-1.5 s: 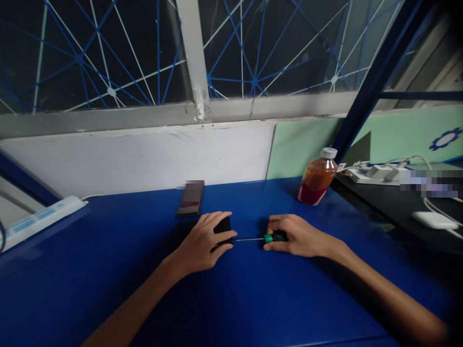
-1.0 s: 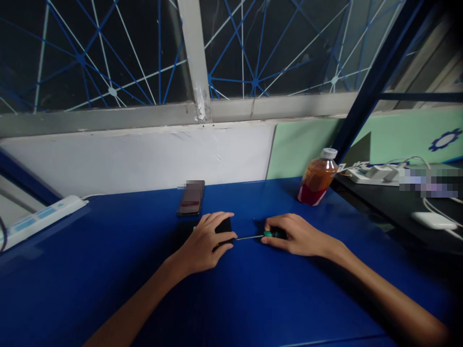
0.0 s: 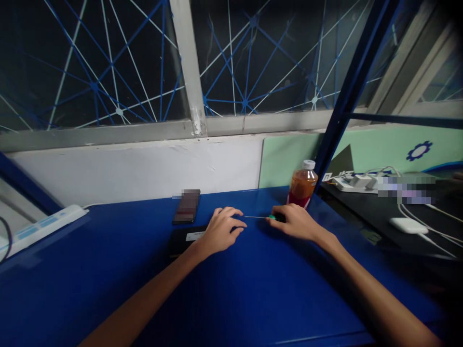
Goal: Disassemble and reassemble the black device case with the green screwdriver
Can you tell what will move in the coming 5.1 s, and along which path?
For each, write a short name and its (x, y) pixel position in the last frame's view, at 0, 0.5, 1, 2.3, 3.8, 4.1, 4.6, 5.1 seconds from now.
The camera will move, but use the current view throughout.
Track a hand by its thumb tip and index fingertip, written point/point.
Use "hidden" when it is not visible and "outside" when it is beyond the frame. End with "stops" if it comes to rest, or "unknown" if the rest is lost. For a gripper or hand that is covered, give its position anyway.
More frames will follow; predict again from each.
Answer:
black device case: (194, 240) (200, 240) (199, 239) (209, 257) (206, 245) stops
green screwdriver: (270, 218) (271, 220) (270, 221) (271, 219) (258, 234) stops
left hand: (241, 228)/(248, 229) (220, 240)/(223, 229) (213, 247)/(223, 235) (204, 238)/(202, 230) (212, 231)/(211, 230) (212, 232)/(210, 231) (221, 248)/(217, 228) (224, 262)/(217, 230)
right hand: (269, 218)/(276, 221) (270, 219)/(276, 221) (269, 221)/(276, 224) (269, 220)/(278, 224) (257, 234)/(269, 242) (256, 239)/(266, 241) (254, 230)/(262, 234) (255, 241)/(262, 235)

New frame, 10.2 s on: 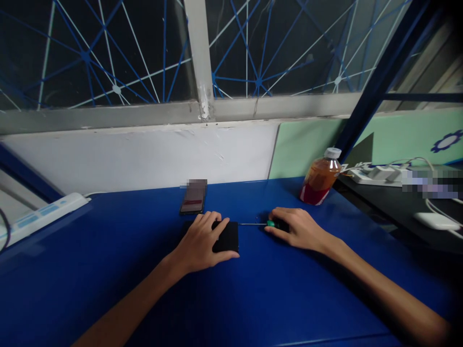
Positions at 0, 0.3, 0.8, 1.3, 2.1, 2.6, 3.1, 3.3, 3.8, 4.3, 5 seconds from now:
green screwdriver: (269, 225) (270, 226) (270, 223) (268, 225) (268, 226) (281, 209) (286, 207) (284, 215) (271, 239) stops
left hand: (237, 256)/(231, 221) (237, 257)/(231, 221) (237, 256)/(231, 220) (244, 259)/(244, 232) (243, 256)/(244, 231) (244, 245)/(244, 227) (256, 237)/(256, 218) (241, 258)/(241, 221) (241, 250)/(239, 220) stops
right hand: (269, 228)/(272, 225) (269, 230)/(272, 225) (268, 226)/(276, 226) (266, 228)/(272, 228) (267, 229)/(271, 228) (280, 212)/(286, 214) (285, 209)/(293, 214) (283, 216)/(292, 222) (273, 241)/(286, 246) (271, 240)/(284, 246) (270, 241)/(277, 242)

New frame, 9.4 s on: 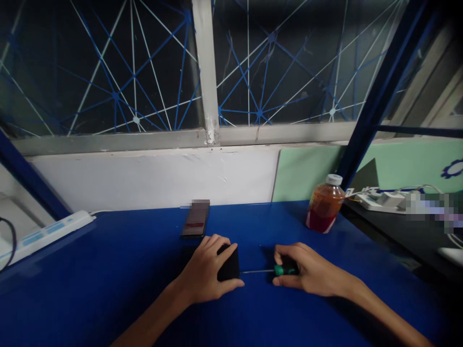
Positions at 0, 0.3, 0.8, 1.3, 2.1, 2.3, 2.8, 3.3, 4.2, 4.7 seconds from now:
green screwdriver: (278, 271) (277, 267) (277, 271) (276, 267) (277, 270) (276, 267) (276, 266) (281, 264) (287, 243) (280, 243)
left hand: (242, 285)/(241, 247) (239, 283)/(242, 248) (237, 279)/(242, 250) (236, 274)/(242, 249) (236, 274)/(245, 253) (236, 274)/(247, 260) (237, 275)/(244, 266) (245, 264)/(245, 268) (220, 275)/(227, 251) (226, 280)/(229, 249)
right hand: (277, 280)/(282, 268) (274, 271)/(278, 268) (275, 282)/(281, 272) (275, 276)/(282, 267) (276, 279)/(283, 270) (273, 273)/(280, 267) (277, 274)/(283, 266) (280, 270)/(287, 261) (287, 246)/(290, 241) (280, 246)/(282, 239)

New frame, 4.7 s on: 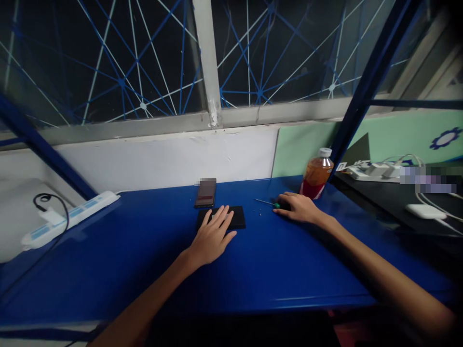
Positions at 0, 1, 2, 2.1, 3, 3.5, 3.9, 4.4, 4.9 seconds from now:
black device case: (221, 219) (235, 212) (241, 214) (240, 211) (241, 213) stops
left hand: (235, 232)/(236, 211) (245, 224)/(246, 207) (253, 225)/(251, 209) (252, 224)/(250, 209) (242, 224)/(245, 210) (240, 223)/(237, 208) (243, 224)/(239, 211) (246, 233)/(237, 216) (238, 231)/(237, 214)
right hand: (277, 209)/(279, 204) (276, 208)/(277, 205) (274, 206)/(278, 206) (273, 205)/(279, 206) (271, 203)/(275, 197) (255, 225)/(249, 206) (256, 222)/(248, 207) (256, 229)/(249, 208) (257, 225)/(252, 206)

